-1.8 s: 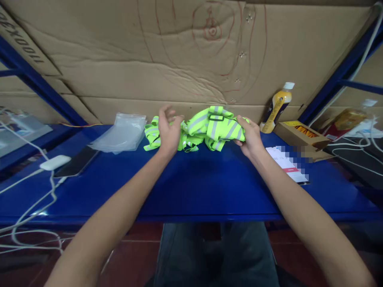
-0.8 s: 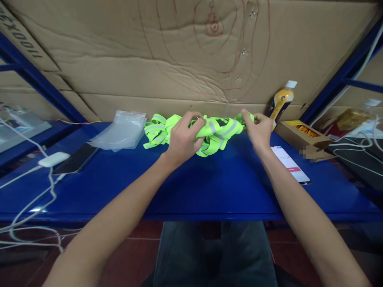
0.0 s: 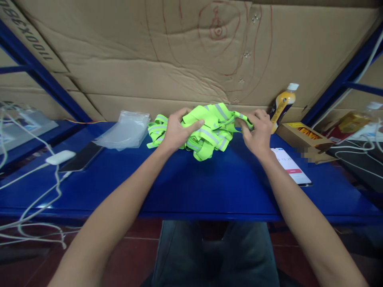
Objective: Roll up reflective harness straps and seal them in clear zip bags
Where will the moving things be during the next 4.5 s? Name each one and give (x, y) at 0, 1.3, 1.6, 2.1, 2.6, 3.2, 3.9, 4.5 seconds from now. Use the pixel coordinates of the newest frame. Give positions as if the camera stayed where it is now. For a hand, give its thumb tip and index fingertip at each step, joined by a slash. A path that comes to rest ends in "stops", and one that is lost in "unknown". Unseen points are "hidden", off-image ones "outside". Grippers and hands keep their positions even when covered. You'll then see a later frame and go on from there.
neon green reflective harness with black buckle: (211, 130) (216, 130) (219, 130) (217, 138) (229, 129) (240, 88) (224, 135) (220, 144)
left hand: (207, 122)/(196, 121) (198, 130)/(199, 120) (199, 127)/(197, 121) (209, 128)/(207, 126) (210, 117)/(201, 96) (210, 119)/(201, 105) (214, 125)/(209, 100) (213, 135)/(209, 128)
right hand: (237, 120)/(236, 118) (225, 134)/(225, 118) (237, 118)/(240, 124) (224, 127)/(231, 129) (251, 105)/(238, 106) (266, 26)/(262, 36) (237, 99)/(234, 109) (226, 117)/(228, 126)

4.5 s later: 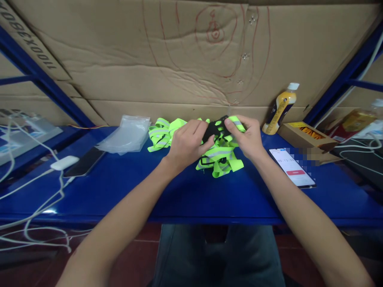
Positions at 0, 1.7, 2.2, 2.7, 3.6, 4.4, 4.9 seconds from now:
neon green reflective harness with black buckle: (220, 147) (210, 160) (207, 127) (201, 155) (207, 153) (210, 155) (213, 152)
right hand: (225, 120)/(227, 128) (357, 70)/(360, 85) unknown

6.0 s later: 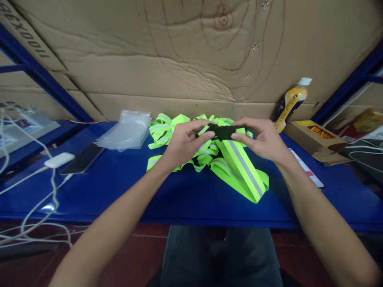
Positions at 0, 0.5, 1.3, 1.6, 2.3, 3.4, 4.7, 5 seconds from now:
neon green reflective harness with black buckle: (224, 151) (223, 151) (222, 134) (235, 132) (214, 150) (214, 146) (219, 150) (223, 139)
left hand: (220, 134)/(218, 132) (216, 129)/(208, 142) (208, 123)/(207, 119) (173, 98)/(172, 97) (217, 135)/(209, 133) (216, 139)/(210, 135) (222, 142)/(218, 132) (209, 121)/(206, 128)
right hand: (229, 137)/(229, 132) (240, 131)/(227, 125) (261, 122)/(254, 104) (267, 121)/(261, 98) (227, 135)/(221, 118) (220, 152)/(214, 121) (219, 152)/(218, 143) (227, 138)/(227, 129)

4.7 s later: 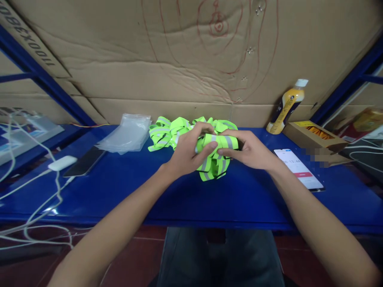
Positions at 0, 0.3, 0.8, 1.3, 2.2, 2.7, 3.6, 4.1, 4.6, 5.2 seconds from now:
neon green reflective harness with black buckle: (215, 151) (219, 141) (214, 147) (215, 146) (220, 139) (221, 137) (213, 151) (211, 146) (215, 146) (212, 149)
left hand: (218, 144)/(215, 134) (205, 123)/(204, 130) (200, 131)/(202, 128) (202, 127)/(211, 128) (194, 132)/(194, 127) (209, 129)/(199, 142) (217, 130)/(215, 137) (215, 148)/(211, 138) (219, 140)/(216, 137) (217, 161)/(214, 153)
right hand: (216, 153)/(215, 145) (223, 140)/(224, 131) (216, 147)/(219, 140) (216, 144)/(220, 138) (226, 132)/(230, 131) (227, 131)/(230, 127) (224, 142)/(215, 136) (215, 156)/(212, 128) (219, 146)/(218, 133) (215, 156)/(214, 130)

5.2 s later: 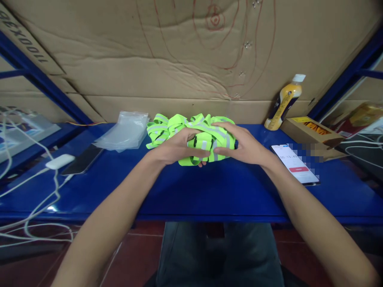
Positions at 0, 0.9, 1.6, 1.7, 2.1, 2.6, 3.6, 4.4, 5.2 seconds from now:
left hand: (214, 157)/(211, 149) (209, 159)/(205, 150) (218, 149)/(214, 130) (212, 134)/(210, 134) (208, 131)/(214, 136) (211, 133)/(207, 136) (203, 128)/(202, 142) (205, 126)/(214, 132) (213, 139)/(216, 131)
right hand: (213, 152)/(211, 126) (208, 158)/(211, 143) (222, 149)/(216, 146) (224, 147)/(213, 141) (221, 142)/(210, 141) (211, 153)/(207, 128) (210, 136)/(208, 136) (202, 143)/(207, 136) (204, 140)/(208, 135)

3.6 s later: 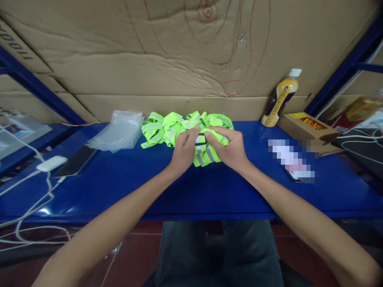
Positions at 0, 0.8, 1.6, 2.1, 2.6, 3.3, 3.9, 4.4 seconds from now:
neon green reflective harness with black buckle: (209, 147) (209, 148) (208, 146) (208, 147) (210, 145) (213, 143) (219, 138) (217, 139)
left hand: (198, 125)/(197, 140) (199, 124)/(209, 130) (207, 137)/(210, 128) (200, 134)/(208, 137) (197, 128)/(208, 130) (202, 128)/(208, 126) (151, 120)/(121, 114) (153, 125)/(139, 127)
right hand: (205, 134)/(203, 134) (196, 142)/(202, 134) (198, 139)/(203, 133) (202, 130)/(214, 141) (202, 136)/(213, 138) (202, 139)/(209, 134) (211, 131)/(217, 127) (210, 132)/(215, 130)

